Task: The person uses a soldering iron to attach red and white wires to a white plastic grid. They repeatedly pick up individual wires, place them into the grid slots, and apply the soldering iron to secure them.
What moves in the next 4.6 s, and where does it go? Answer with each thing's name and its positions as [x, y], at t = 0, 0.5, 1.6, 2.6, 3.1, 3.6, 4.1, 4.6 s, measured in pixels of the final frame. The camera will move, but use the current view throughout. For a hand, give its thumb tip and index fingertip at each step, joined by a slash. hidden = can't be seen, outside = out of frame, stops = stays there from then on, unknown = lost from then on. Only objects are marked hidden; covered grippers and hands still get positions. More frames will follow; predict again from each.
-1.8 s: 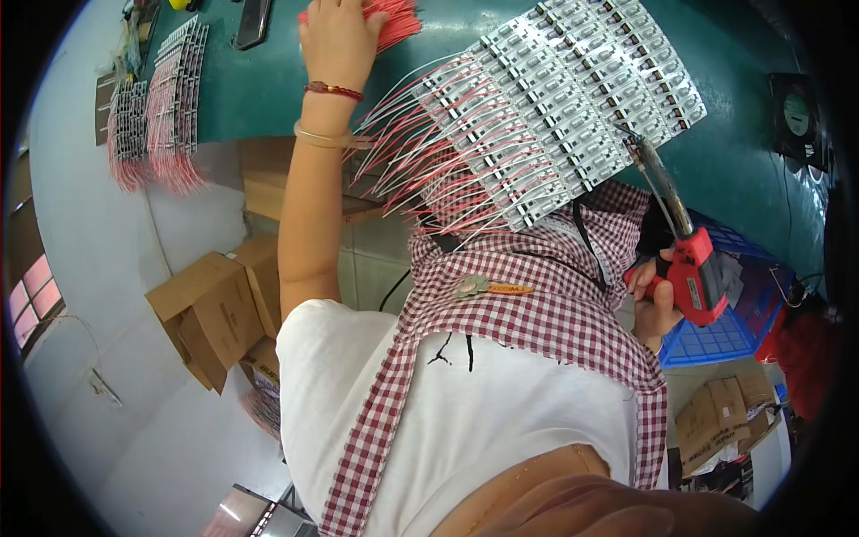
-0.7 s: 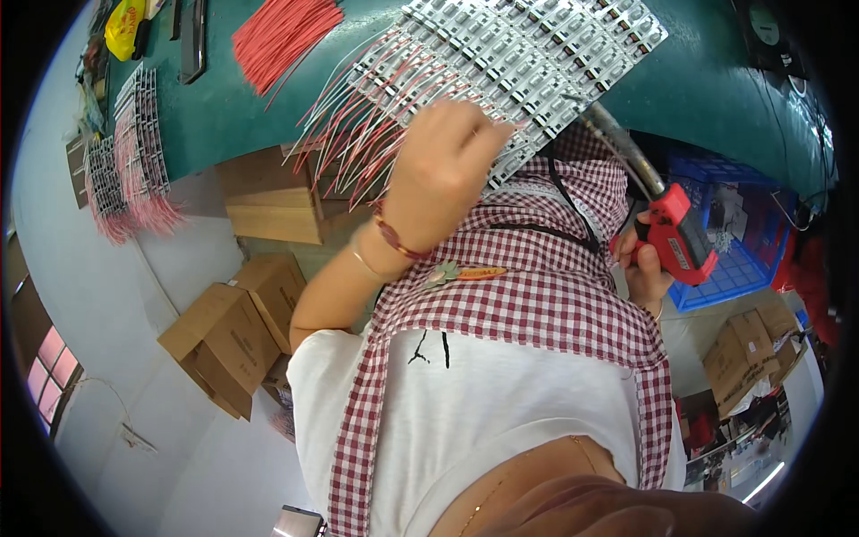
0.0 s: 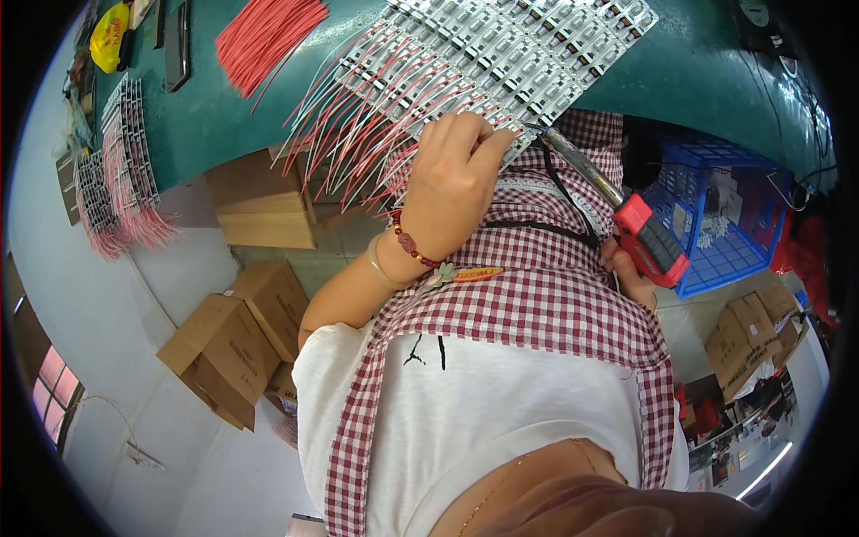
left hand: [494, 150]/[510, 136] [494, 148]/[510, 134] [495, 145]/[509, 131] [493, 142]/[495, 136] [506, 136]/[505, 133] stops

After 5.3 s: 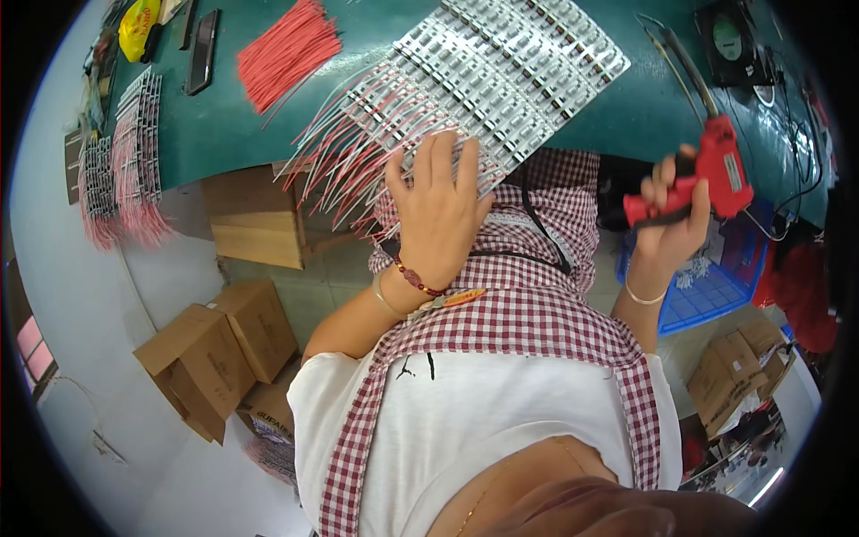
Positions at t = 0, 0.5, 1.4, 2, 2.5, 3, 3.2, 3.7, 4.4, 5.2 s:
red soldering gun: [718, 150] [669, 94] [708, 116] [706, 114] [705, 122] [708, 131] [707, 129] [709, 138] stops
white plastic grid panel: [486, 83] [486, 89] [464, 110] stops
left hand: [485, 198]/[475, 146] [457, 224]/[462, 167] outside outside outside outside outside outside outside outside
right hand: [712, 189]/[685, 152] [670, 124]/[638, 107] [705, 148]/[674, 123] [702, 145]/[672, 123] [699, 152]/[669, 129] [704, 163]/[673, 139] [702, 162]/[672, 138] [703, 168]/[675, 144] [698, 166]/[668, 141] [698, 173]/[668, 146]

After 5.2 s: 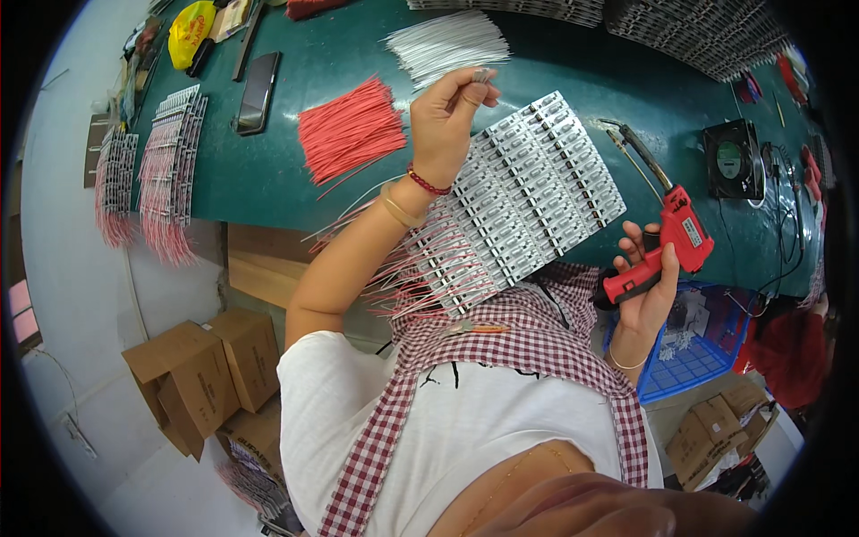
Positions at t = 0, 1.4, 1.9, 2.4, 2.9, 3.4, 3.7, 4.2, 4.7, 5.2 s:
red soldering gun: [679, 217] [579, 203] [577, 206] [580, 209] [589, 209] [594, 216] [584, 224] [581, 229] [592, 230] [584, 241]
small bunch of white wires: [479, 78] [422, 171] [420, 170] [421, 170] [421, 171] [421, 176] [424, 178] [425, 176] [424, 175] [431, 185]
left hand: [482, 84]/[489, 72] [449, 164]/[468, 145] [449, 163]/[468, 145] [449, 163]/[469, 145] [450, 164]/[468, 146] [454, 173]/[472, 153] [457, 175]/[476, 155] [458, 175]/[476, 155] [460, 172]/[473, 153] [467, 184]/[482, 165]
right hand: [672, 246]/[650, 225] [563, 245]/[564, 251] [559, 253]/[566, 247] [568, 250]/[565, 257] [571, 251]/[573, 243] [577, 255]/[576, 245] [567, 265]/[566, 269] [565, 267]/[566, 261] [573, 269]/[576, 248] [568, 277]/[566, 283]

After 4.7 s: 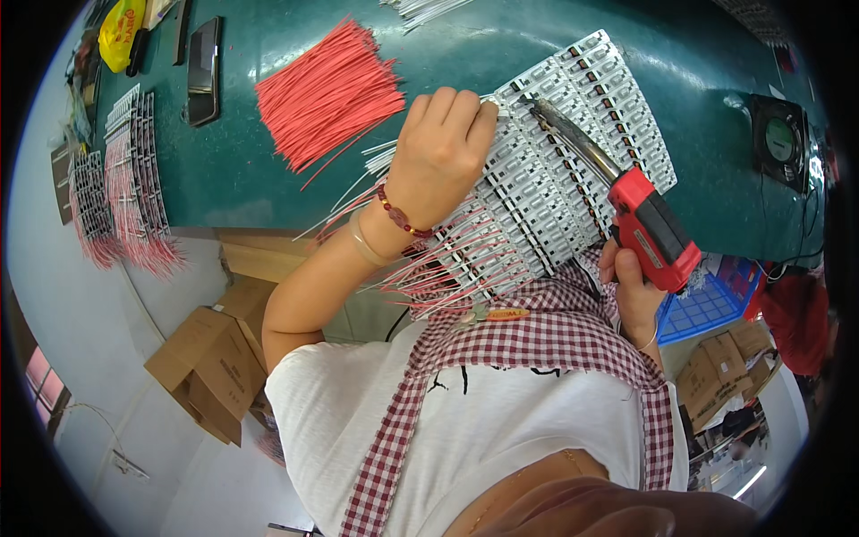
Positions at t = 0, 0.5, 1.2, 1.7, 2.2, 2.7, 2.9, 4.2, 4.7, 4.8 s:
red soldering gun: [636, 203] [624, 211] [620, 211] [641, 221] [639, 220] [653, 216] [657, 215] [664, 210] [643, 207] [636, 207]
small bunch of white wires: [429, 138] [441, 149] [440, 148] [441, 150] [439, 143] [439, 136] [438, 136] [436, 131] [450, 160] [457, 163]
left hand: [476, 130]/[491, 106] [486, 144]/[504, 121] [485, 141]/[505, 120] [486, 146]/[505, 123] [473, 130]/[491, 112] [482, 112]/[485, 104] [482, 110]/[481, 105] [467, 98]/[466, 100] [492, 151]/[503, 137] [497, 158]/[511, 140]
right hand: [615, 250]/[616, 219] [607, 256]/[601, 254] [601, 259]/[606, 230] [618, 264]/[616, 243] [618, 264]/[617, 230] [636, 261]/[629, 225] [638, 260]/[630, 223] [646, 252]/[638, 221] [629, 248]/[620, 220] [624, 250]/[616, 222]

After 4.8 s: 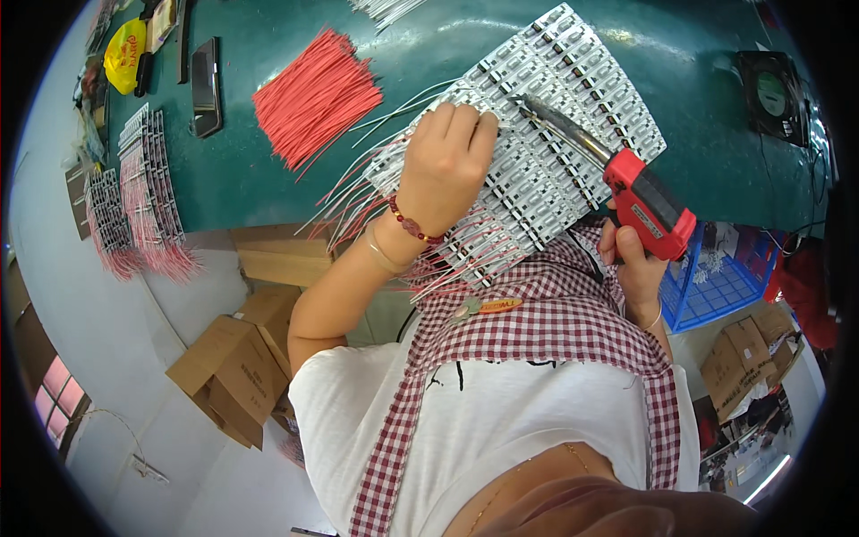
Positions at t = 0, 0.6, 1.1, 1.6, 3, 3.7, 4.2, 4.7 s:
red soldering gun: [631, 180] [623, 192] [620, 195] [624, 194] [819, 217] [637, 201] [629, 210] [624, 216]
small bunch of white wires: [436, 149] [441, 147] [440, 146] [439, 146] [435, 150] [451, 157] stops
left hand: [477, 141]/[488, 121] [479, 142]/[493, 120] [477, 141]/[491, 119] [478, 140]/[492, 118] [477, 143]/[489, 126] [487, 147]/[500, 127] stops
right hand: [621, 227]/[613, 199] [610, 237]/[606, 209] [599, 245]/[598, 228] [603, 243]/[603, 223] [810, 208]/[803, 197] [626, 247]/[616, 214] [612, 252]/[607, 248] [604, 253]/[607, 237]

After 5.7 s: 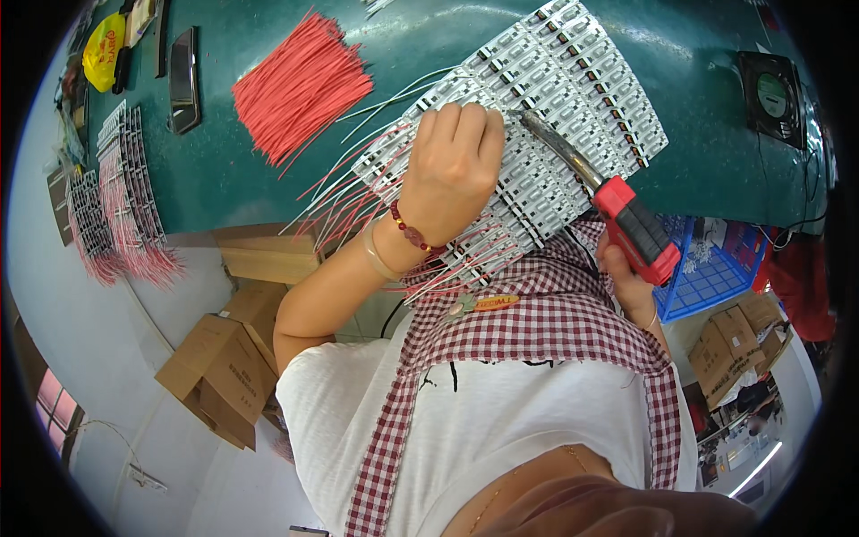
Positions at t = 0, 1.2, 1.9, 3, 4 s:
red soldering gun: [619, 207] [627, 218] [641, 225] [632, 235] [631, 244]
small bunch of white wires: [446, 149] [453, 158] [453, 159] [461, 169] [468, 177]
left hand: [483, 144]/[497, 115] [489, 152]/[507, 124] [488, 156]/[508, 128] [495, 163]/[513, 139] [501, 173]/[520, 148]
right hand: [597, 242]/[600, 228] [601, 259]/[602, 242] [614, 268]/[607, 248] [602, 270]/[605, 253] [602, 278]/[605, 263]

